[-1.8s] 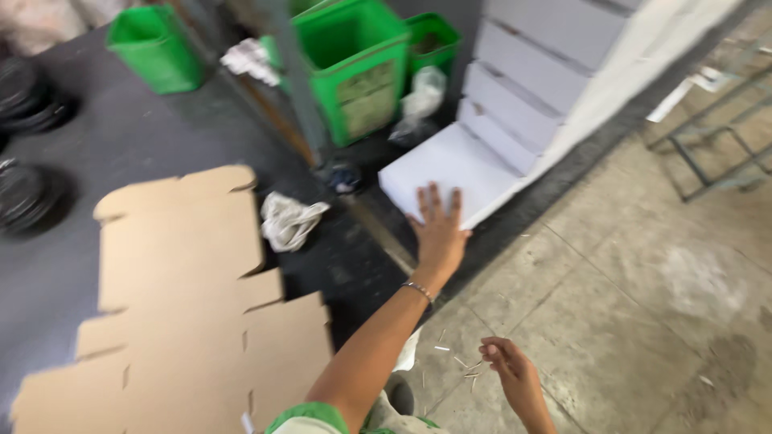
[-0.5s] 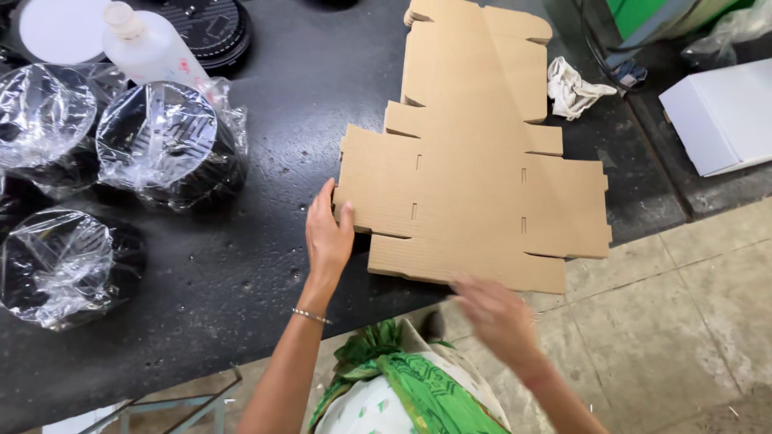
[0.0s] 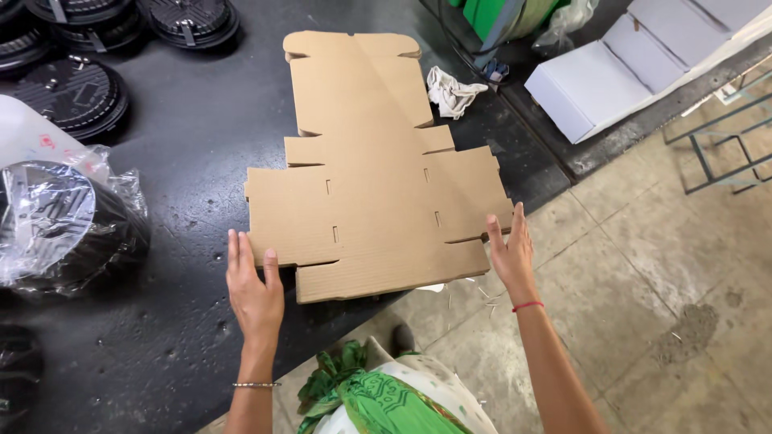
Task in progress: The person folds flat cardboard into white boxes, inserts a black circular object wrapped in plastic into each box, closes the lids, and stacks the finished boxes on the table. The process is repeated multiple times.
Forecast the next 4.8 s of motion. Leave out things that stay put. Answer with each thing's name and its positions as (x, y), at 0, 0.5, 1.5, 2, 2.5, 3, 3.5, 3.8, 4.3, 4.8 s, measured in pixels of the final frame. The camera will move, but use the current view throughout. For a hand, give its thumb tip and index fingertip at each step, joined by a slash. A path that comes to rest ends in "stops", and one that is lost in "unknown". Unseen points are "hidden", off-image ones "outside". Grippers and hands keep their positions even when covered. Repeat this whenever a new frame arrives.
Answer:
white and brown folding cardboard box: (374, 175) (371, 176) (379, 181) (371, 163) (362, 168) (365, 176) (360, 175) (358, 173) (358, 178) (357, 168)
left hand: (270, 251)/(239, 234) (278, 252)/(239, 234) (287, 241)/(291, 233) (382, 243)/(359, 194) (345, 228)/(317, 203) (320, 169)/(294, 172) (334, 186)/(327, 159) (345, 170)/(338, 161) (244, 196)/(272, 184) (394, 273)/(361, 231)
right hand: (489, 218)/(519, 203) (485, 211)/(524, 181) (516, 201)/(514, 191) (477, 211)/(482, 189) (355, 266)/(366, 225) (433, 158)/(422, 157) (400, 168)/(408, 137) (385, 160)/(392, 160) (484, 175)/(448, 175) (396, 254)/(403, 213)

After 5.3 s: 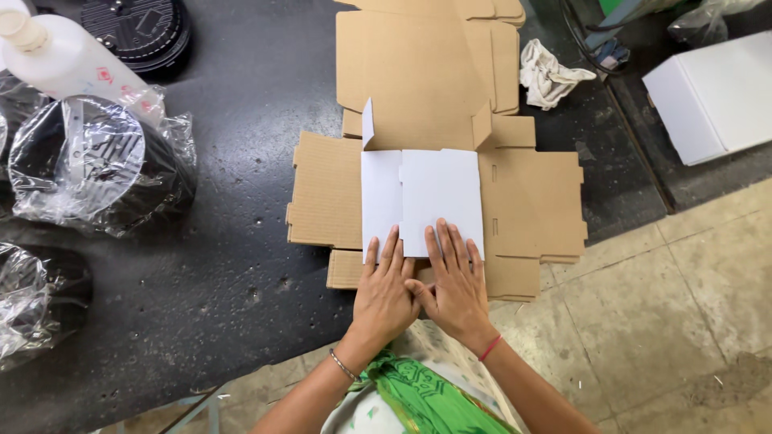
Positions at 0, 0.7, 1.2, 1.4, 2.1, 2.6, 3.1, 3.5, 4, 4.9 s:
left hand: (426, 284)/(406, 241) (395, 218)/(380, 189) (435, 254)/(412, 207) (433, 260)/(413, 213) (419, 239)/(398, 187) (307, 224)/(305, 204) (306, 220)/(304, 198) (265, 161)/(304, 150) (369, 117)/(365, 98) (342, 121)/(355, 123)
right hand: (406, 283)/(433, 230) (447, 191)/(453, 168) (429, 223)/(441, 182) (425, 233)/(441, 189) (459, 259)/(498, 216) (559, 237)/(585, 216) (424, 279)/(412, 261) (433, 254)/(420, 245) (414, 267)/(405, 258) (407, 265)/(376, 231)

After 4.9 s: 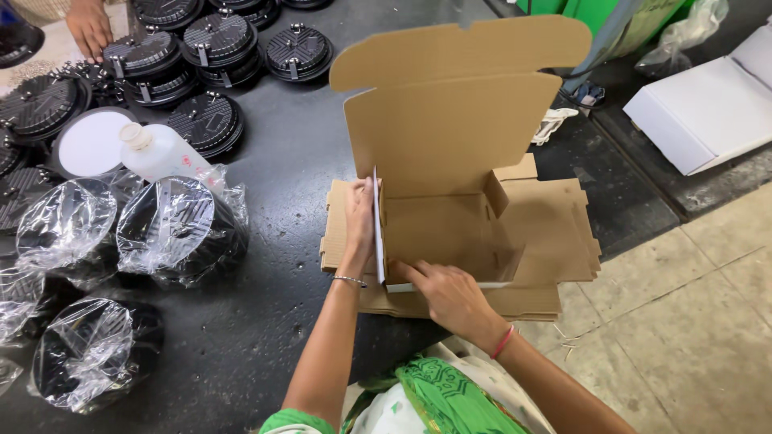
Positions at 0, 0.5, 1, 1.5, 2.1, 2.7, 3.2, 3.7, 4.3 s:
white and brown folding cardboard box: (440, 187) (434, 186) (440, 190) (430, 171) (455, 161) (466, 169) (445, 158) (438, 158) (459, 189)
left hand: (365, 176)/(375, 177) (376, 191)/(382, 182) (404, 195)/(377, 171) (386, 204)/(356, 182) (437, 245)/(441, 223) (457, 249)/(449, 228) (400, 167)/(399, 143) (490, 231)/(486, 225) (423, 272)/(424, 262)
right hand: (435, 294)/(403, 265) (417, 286)/(390, 269) (412, 284)/(423, 256) (407, 283)/(417, 246) (469, 246)/(466, 235) (474, 258)/(485, 247) (464, 248)/(459, 221) (544, 216)/(565, 199) (500, 307)/(485, 283)

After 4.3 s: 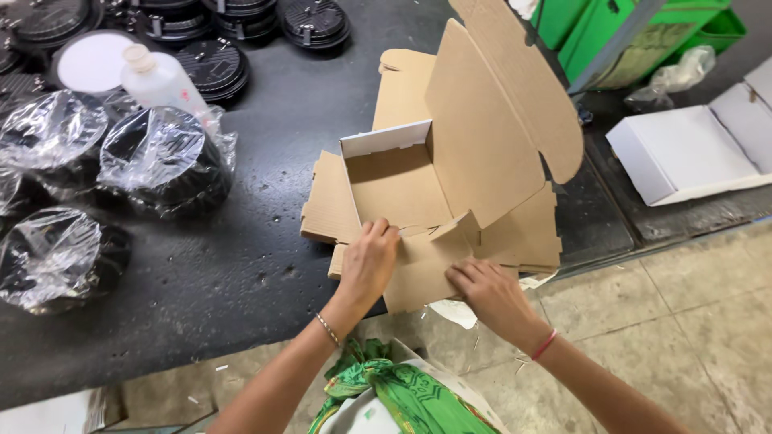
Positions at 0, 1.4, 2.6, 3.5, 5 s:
white and brown folding cardboard box: (440, 175) (446, 170) (432, 167) (419, 148) (426, 153)
black round object wrapped in plastic: (159, 154) (159, 154) (159, 154) (159, 154) (414, 189)
left hand: (392, 247)/(395, 238) (402, 252)/(401, 247) (413, 241)/(402, 226) (442, 252)/(432, 229) (430, 184)/(408, 168)
right hand: (457, 292)/(447, 267) (464, 236)/(442, 234) (427, 237)/(424, 213) (443, 215)/(438, 208) (502, 253)/(495, 238)

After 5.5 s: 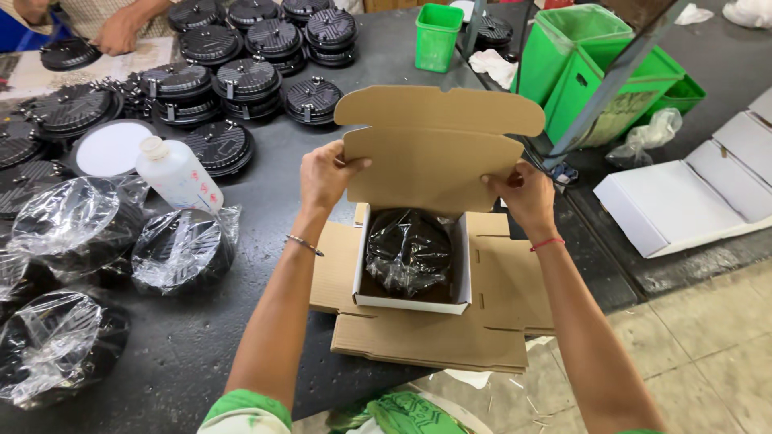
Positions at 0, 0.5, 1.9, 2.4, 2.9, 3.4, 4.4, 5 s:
white and brown folding cardboard box: (422, 211) (426, 225) (431, 207) (432, 197) (435, 195) (437, 198) (435, 208) (429, 211)
left hand: (366, 164)/(354, 154) (368, 212)/(371, 170) (382, 190)/(365, 151) (383, 148)/(381, 149) (392, 129)/(387, 130) (396, 132)/(390, 135) (403, 147)/(383, 161) (425, 148)/(407, 160)
right hand: (488, 181)/(503, 174) (484, 224)/(487, 195) (487, 203)/(507, 177) (518, 172)/(516, 166) (504, 161)/(509, 152) (505, 175)/(512, 163) (489, 148)/(487, 146) (440, 159)/(461, 161)

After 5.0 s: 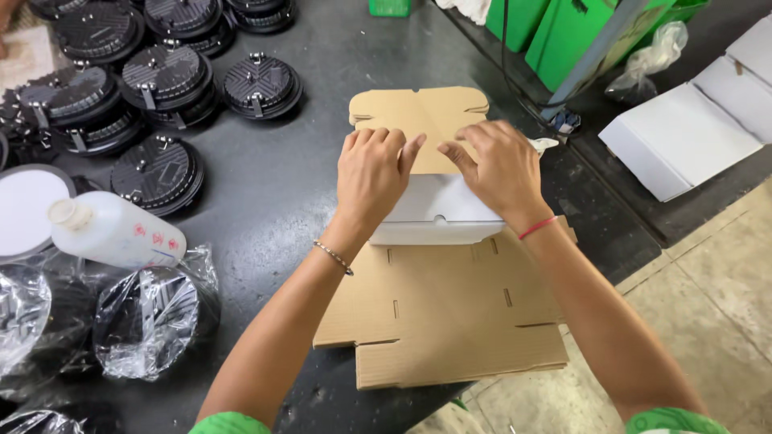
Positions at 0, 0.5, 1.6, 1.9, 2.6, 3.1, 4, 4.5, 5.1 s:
white and brown folding cardboard box: (434, 205) (427, 205) (706, 125) (703, 118) (711, 115) stops
flat brown cardboard box blank: (444, 265) (444, 265) (444, 265) (444, 265) (444, 265) (444, 265) (433, 248) (443, 243) (446, 244)
left hand: (421, 136)/(398, 152) (417, 128)/(396, 148) (653, 193)/(686, 151) (654, 196)/(688, 156) (656, 201)/(690, 146) (314, 302)/(267, 293) (333, 313)/(307, 293) (331, 316)/(304, 295) (346, 326)/(343, 303)
right hand: (441, 145)/(462, 140) (456, 114)/(471, 123) (712, 319)/(683, 311) (687, 359)/(658, 351) (634, 322)/(606, 321) (556, 304)/(553, 280) (566, 277)/(594, 262) (596, 269)/(620, 242) (600, 256)/(593, 251)

